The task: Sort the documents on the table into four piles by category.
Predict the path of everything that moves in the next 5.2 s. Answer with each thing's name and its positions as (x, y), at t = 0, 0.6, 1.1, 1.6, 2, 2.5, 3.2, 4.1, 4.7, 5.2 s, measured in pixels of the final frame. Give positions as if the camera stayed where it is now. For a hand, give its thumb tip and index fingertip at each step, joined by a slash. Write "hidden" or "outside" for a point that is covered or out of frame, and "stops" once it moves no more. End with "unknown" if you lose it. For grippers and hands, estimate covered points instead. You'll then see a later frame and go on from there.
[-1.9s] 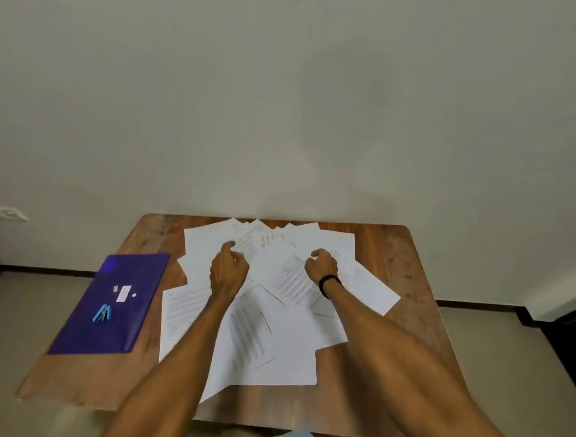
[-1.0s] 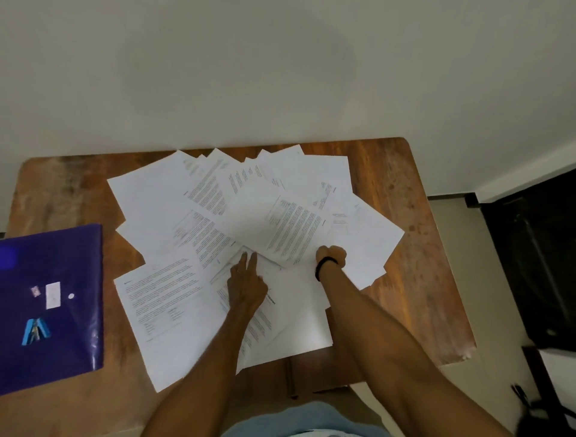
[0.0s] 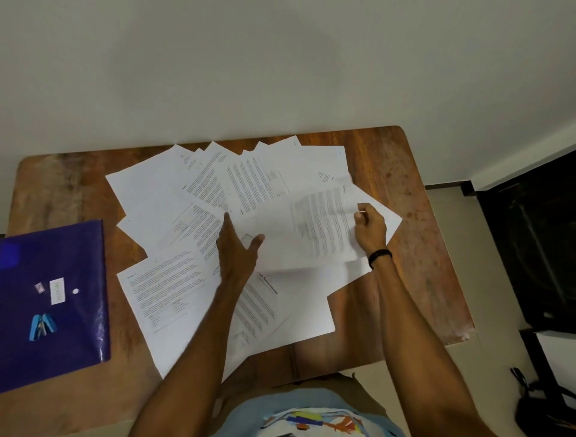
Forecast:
printed white sheet: (297, 227) (322, 276) (333, 274) (423, 286) (427, 286) (425, 288) (420, 278) stops
printed white sheet: hidden hidden hidden hidden hidden (320, 199) (316, 185) (341, 191) (332, 196) (346, 194)
left hand: (264, 235)/(227, 214) (310, 289)/(306, 273) (307, 285)/(315, 278) (389, 277)/(384, 252) (363, 279)/(355, 258) (348, 285)/(333, 262) (295, 279)/(280, 255) (268, 216)/(257, 203) (289, 212)/(290, 216) (302, 230)/(300, 223)
right hand: (361, 217)/(353, 215) (353, 234)/(348, 228) (355, 284)/(352, 281) (445, 294)/(454, 287) (393, 299)/(410, 271) (390, 294)/(400, 276) (309, 215)/(312, 226) (388, 203)/(387, 194) (371, 175)/(401, 164) (374, 217)/(374, 217)

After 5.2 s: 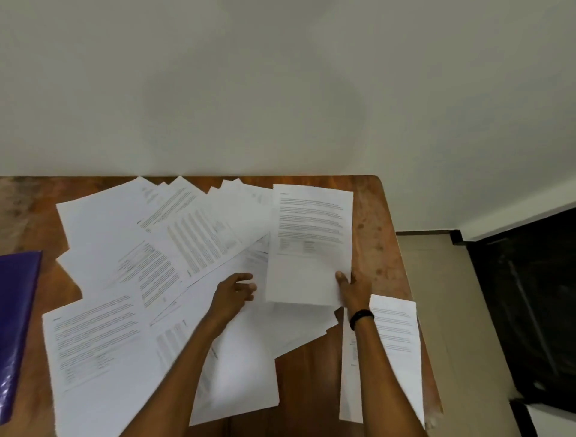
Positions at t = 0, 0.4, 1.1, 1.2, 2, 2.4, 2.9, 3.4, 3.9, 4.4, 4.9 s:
printed white sheet: (310, 245) (349, 233) (356, 230) (356, 230) (356, 230) (356, 230) hidden hidden hidden hidden hidden
printed white sheet: (212, 232) (212, 232) (220, 244) (218, 249) (201, 266) (235, 259) (349, 223) (360, 230) (360, 230) hidden hidden
printed white sheet: hidden hidden hidden hidden hidden hidden (246, 252) (249, 253) (276, 258) (366, 233) (366, 230)
left hand: (252, 284)/(253, 276) (269, 280)/(265, 273) (230, 280)/(217, 269) (221, 293)/(213, 277) (189, 277)/(160, 287) (216, 281)/(214, 267) (242, 272)/(201, 271) (226, 269)/(213, 259) (243, 266)/(238, 260) (270, 275)/(270, 269) (253, 260)/(223, 237)
right hand: (335, 274)/(337, 274) (377, 248)/(389, 245) (301, 243)/(312, 227) (280, 252)/(291, 233) (259, 261)/(273, 251) (259, 260)/(265, 253) (371, 233)/(378, 229) (332, 231)/(342, 219) (297, 259)/(298, 250) (379, 240)/(384, 238) (355, 239)/(365, 232)

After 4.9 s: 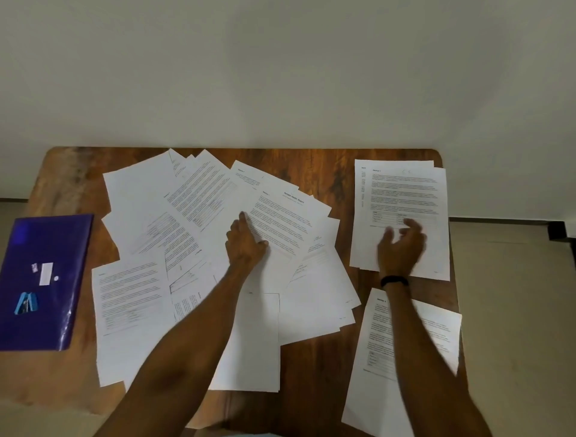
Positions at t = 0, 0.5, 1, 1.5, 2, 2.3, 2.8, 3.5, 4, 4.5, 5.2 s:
printed white sheet with title: (275, 236) (282, 242) (253, 216) (390, 207) stops
printed white sheets: hidden hidden hidden hidden hidden hidden hidden (270, 297) (226, 310) (225, 304) (44, 364)
printed white sheet: hidden hidden hidden (310, 281) (310, 281) (310, 281) (287, 284) (303, 279) (296, 283) (298, 269) (298, 269)
printed white sheet: (135, 314) (135, 314) (135, 314) (135, 314) (135, 314) (135, 314) (135, 314) (135, 314) (135, 314) (135, 314) (155, 317)
left hand: (269, 241)/(241, 215) (246, 230)/(248, 227) (210, 213)/(198, 195) (307, 238)/(296, 222) (295, 281)/(292, 248) (283, 282)/(267, 250) (263, 287)/(241, 257) (226, 277)/(242, 285) (217, 296)/(215, 286) (206, 292)/(207, 285) (15, 365)/(17, 355)
right hand: (388, 230)/(403, 222) (296, 250)/(316, 240) (290, 238)/(300, 231) (416, 231)/(424, 233) (365, 232)/(396, 216) (338, 242)/(357, 235) (310, 274)/(325, 266) (327, 286)/(330, 284) (317, 286)/(342, 274) (259, 293)/(264, 292) (156, 362)/(156, 327)

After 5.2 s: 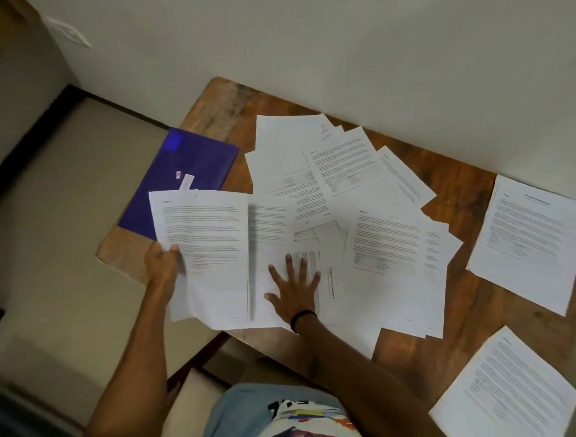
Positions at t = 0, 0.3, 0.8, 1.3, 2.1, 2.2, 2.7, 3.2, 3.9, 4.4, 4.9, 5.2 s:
printed white sheets: (203, 257) (212, 268) (235, 262) (226, 266) stops
printed white sheet: (387, 268) (387, 268) (387, 268) (387, 268) (387, 268) (387, 268) (387, 268) (387, 268) (387, 268) (413, 260) (483, 236) (429, 230)
printed white sheet: (268, 257) (301, 237) (315, 239) (306, 256) (303, 256) (315, 259) (353, 264) (402, 260) (535, 245) (543, 247) stops
left hand: (177, 248)/(178, 241) (183, 254)/(180, 250) (241, 250)/(226, 228) (250, 266)/(229, 247) (293, 249)/(275, 234) (296, 246)/(287, 238) (339, 244)/(333, 237) (393, 256)/(390, 245) (393, 270)/(388, 261) (380, 303)/(378, 262) (354, 285)/(352, 259) (372, 248)/(353, 223)
right hand: (268, 295)/(275, 266) (310, 285)/(322, 259) (318, 279)/(331, 264) (322, 294)/(326, 273) (326, 262)/(333, 255) (339, 267)/(346, 256) (385, 277)/(391, 283) (442, 299)/(446, 297) outside (420, 261)/(457, 261) (532, 263)/(527, 262) (486, 256)/(485, 258)

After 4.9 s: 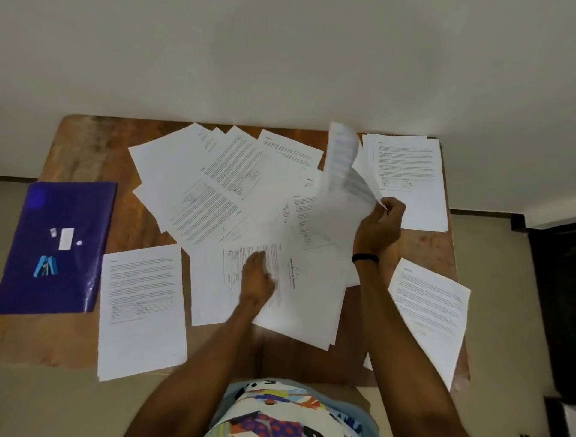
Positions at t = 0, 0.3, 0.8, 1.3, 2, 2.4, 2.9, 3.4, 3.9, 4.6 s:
printed white sheet: (344, 194) (294, 205) (348, 273) (411, 321) (415, 320) stops
printed white sheet with title: (248, 281) (248, 281) (248, 281) (248, 281) (248, 281) (248, 281) (246, 281) (244, 286) (247, 288) (192, 308)
left hand: (269, 276)/(261, 253) (263, 237)/(243, 220) (296, 266)/(296, 268) (280, 289)/(287, 284) (299, 292)/(302, 287) (277, 299)/(269, 276) (256, 316)/(250, 278) (240, 307)/(239, 279) (230, 269)/(230, 259) (172, 295)/(173, 284)
right hand: (383, 202)/(381, 203) (344, 211)/(344, 212) (384, 274)/(388, 274) (414, 309)/(452, 317) (406, 311)/(437, 308) (321, 296)/(327, 290) (267, 301)/(292, 291) (267, 308)/(296, 289) (286, 268)/(296, 241) (226, 294)/(238, 278)

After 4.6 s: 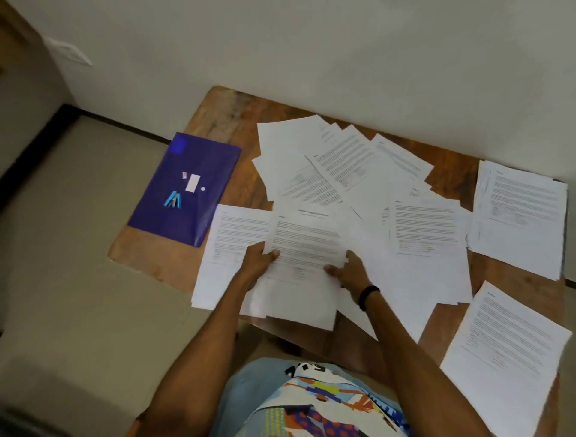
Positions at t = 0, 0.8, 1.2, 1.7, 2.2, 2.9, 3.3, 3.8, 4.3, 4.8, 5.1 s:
printed white sheet with title: (301, 266) (238, 258) (238, 253) (238, 253) (238, 253) hidden hidden hidden hidden hidden hidden
printed white sheet: (297, 185) (297, 185) (296, 184) (313, 193) (331, 257) (246, 257) (237, 261) stops
printed white sheet: (288, 151) (288, 151) (288, 151) (288, 151) (288, 151) (288, 151) (288, 151) (288, 151) (288, 152) (310, 139) (329, 188)
left hand: (277, 252)/(277, 244) (267, 278)/(249, 254) (310, 232)/(303, 216) (325, 215)/(314, 204) (321, 208)/(310, 208) (253, 246)/(235, 220) (248, 274)/(239, 246) (277, 199)/(253, 196) (289, 187)/(265, 194) (333, 197)/(332, 190) (339, 240)/(352, 227)
right hand: (322, 267)/(332, 257) (334, 268)/(349, 255) (341, 272)/(350, 262) (299, 252)/(321, 234) (363, 239)/(354, 228) (268, 256)/(275, 251) (265, 255)/(271, 250) (320, 230)/(319, 229) (330, 223)/(327, 221) (343, 158)/(332, 173) (352, 187)/(351, 194)

